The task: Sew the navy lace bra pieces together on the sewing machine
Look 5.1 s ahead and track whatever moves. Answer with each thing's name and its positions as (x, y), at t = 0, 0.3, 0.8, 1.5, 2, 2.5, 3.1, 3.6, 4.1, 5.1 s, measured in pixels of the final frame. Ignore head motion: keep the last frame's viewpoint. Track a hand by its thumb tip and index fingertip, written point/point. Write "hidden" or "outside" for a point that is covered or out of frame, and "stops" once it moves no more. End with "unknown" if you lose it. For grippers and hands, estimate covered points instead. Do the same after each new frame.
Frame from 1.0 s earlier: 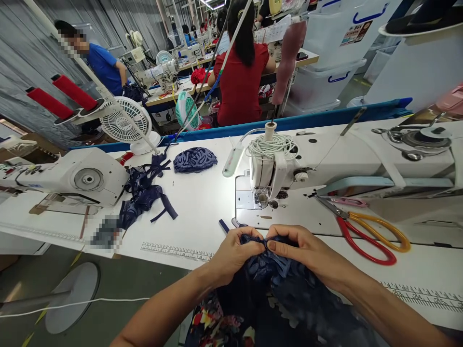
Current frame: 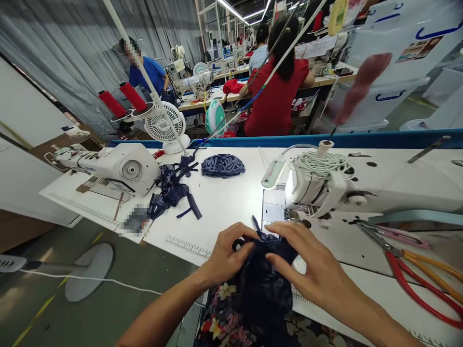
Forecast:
navy lace bra: (263, 270) (258, 277) (257, 277) (254, 280) (259, 282) (210, 281) (263, 267) (272, 267) (266, 261) (270, 256)
left hand: (253, 240)/(259, 242) (248, 249)/(251, 237) (248, 237)/(246, 244) (246, 240)/(246, 246) (247, 241)/(246, 247) (192, 244)/(194, 245) (276, 223)/(276, 224) (283, 241)/(287, 230) (278, 240)/(285, 230) (284, 231)/(289, 223)
right hand: (275, 252)/(269, 233) (263, 247)/(258, 243) (269, 251)/(259, 248) (260, 255)/(271, 264) (264, 249)/(275, 259) (208, 261)/(207, 265) (278, 243)/(289, 250) (298, 237)/(286, 232) (307, 235)/(289, 228) (312, 241)/(292, 230)

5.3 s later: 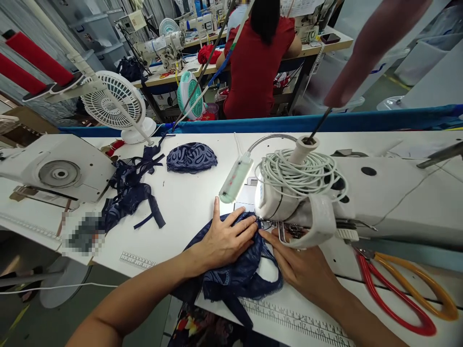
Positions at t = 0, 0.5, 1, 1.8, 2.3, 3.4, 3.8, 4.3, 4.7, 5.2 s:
navy lace bra: (235, 270) (225, 249) (238, 226) (245, 230) stops
left hand: (251, 238)/(258, 227) (262, 281)/(244, 254) (227, 242)/(239, 245) (250, 241)/(257, 240) (248, 234)/(257, 233) (248, 237)/(257, 236) (233, 231)/(248, 225) (248, 241)/(256, 243) (254, 246)/(261, 243) (251, 252)/(263, 243)
right hand: (278, 245)/(263, 233) (279, 270)/(278, 268) (320, 344)/(296, 322) (290, 265)/(265, 267) (290, 261)/(261, 252) (288, 262)/(260, 251) (287, 266)/(258, 256) (285, 270)/(259, 262) (285, 270)/(260, 263) (284, 279)/(259, 262)

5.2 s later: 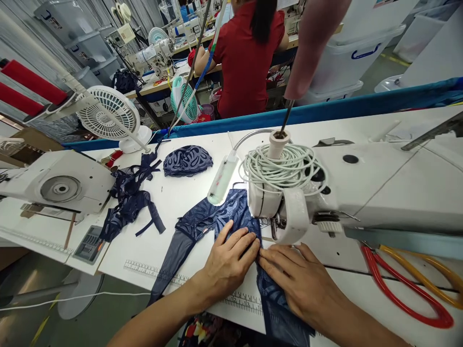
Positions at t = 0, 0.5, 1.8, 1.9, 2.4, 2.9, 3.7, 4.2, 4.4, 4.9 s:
navy lace bra: (244, 227) (243, 220) (237, 219) (237, 221) (233, 218) (234, 217) (225, 214) (226, 208) stops
left hand: (250, 251)/(261, 241) (247, 243)/(262, 236) (247, 231)/(257, 231) (246, 229)/(257, 228) (247, 237)/(254, 238) (251, 234)/(254, 237) (250, 240)/(257, 236) (249, 233)/(257, 234) (245, 228)/(252, 229) (246, 237)/(258, 237)
right hand: (285, 277)/(259, 261) (289, 270)/(258, 252) (288, 257)/(258, 244) (284, 250)/(263, 239) (275, 259)/(257, 255) (289, 259)/(258, 253) (283, 260)/(254, 254) (284, 260)/(257, 251) (283, 259)/(254, 247) (283, 263)/(257, 252)

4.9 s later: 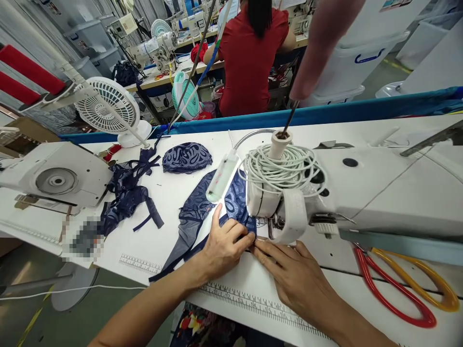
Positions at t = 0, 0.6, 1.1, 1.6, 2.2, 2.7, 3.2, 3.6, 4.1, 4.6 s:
navy lace bra: (224, 206) (223, 202) (220, 205) (215, 201) (208, 195) (180, 233) (217, 255) (218, 245) (222, 228) (222, 218)
left hand: (243, 235)/(255, 236) (242, 233)/(252, 233) (249, 240)/(258, 236) (236, 230)/(248, 228) (230, 217)/(239, 218) (187, 271)/(185, 248) (226, 206)/(234, 207) (251, 236)/(245, 220) (252, 231)/(256, 202) (248, 222)/(256, 193)
right hand: (278, 262)/(253, 250) (277, 255)/(254, 245) (283, 243)/(256, 235) (283, 241)/(254, 223) (282, 242)/(261, 228) (194, 243)/(185, 240) (261, 284)/(251, 281) (268, 261)/(254, 252) (264, 253)/(248, 240) (263, 259)/(247, 242)

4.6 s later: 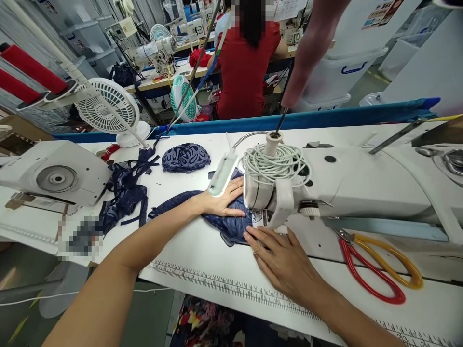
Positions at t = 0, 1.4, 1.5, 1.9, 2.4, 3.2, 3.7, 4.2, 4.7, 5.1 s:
navy lace bra: (221, 214) (185, 221) (190, 219) (203, 218) (208, 204) (217, 203) (218, 205) (220, 203) (209, 201) (199, 225)
left hand: (245, 217)/(252, 190) (188, 214)/(202, 219) (187, 211)/(199, 215) (219, 251)/(232, 248) (253, 239)/(247, 202) (239, 229)/(247, 219) (235, 226)/(247, 217) (232, 224)/(248, 213) (228, 233)/(242, 222) (184, 233)/(183, 237)
right hand: (258, 250)/(244, 235) (195, 255)/(172, 240) (218, 265)/(199, 253) (237, 281)/(217, 273) (250, 269)/(236, 261) (251, 267)/(238, 254) (267, 234)/(251, 224) (254, 244)/(247, 233) (240, 257)/(232, 249) (222, 299)/(212, 301)

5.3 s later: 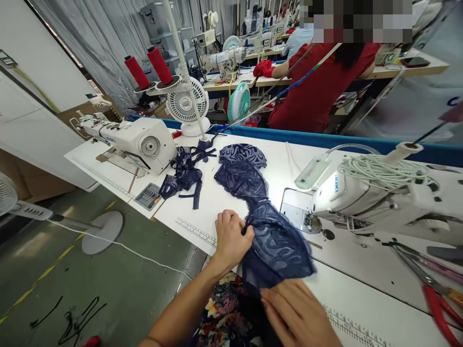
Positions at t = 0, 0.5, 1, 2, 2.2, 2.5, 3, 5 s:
navy lace bra: (264, 224) (250, 264) (262, 249) (286, 255) (288, 255) (287, 253) (282, 253) (278, 285)
red and yellow handled scissors: (438, 286) (438, 286) (438, 286) (438, 286) hidden hidden hidden outside
left hand: (248, 224)/(242, 226) (266, 279)/(266, 250) (269, 268)/(273, 235) (294, 259)/(291, 260) (300, 262)/(293, 259) (295, 259)/(286, 252) (293, 264)/(287, 243) outside
right hand: (273, 299)/(261, 298) (279, 258)/(255, 236) (292, 263)/(280, 236) (412, 303)/(402, 285) unknown

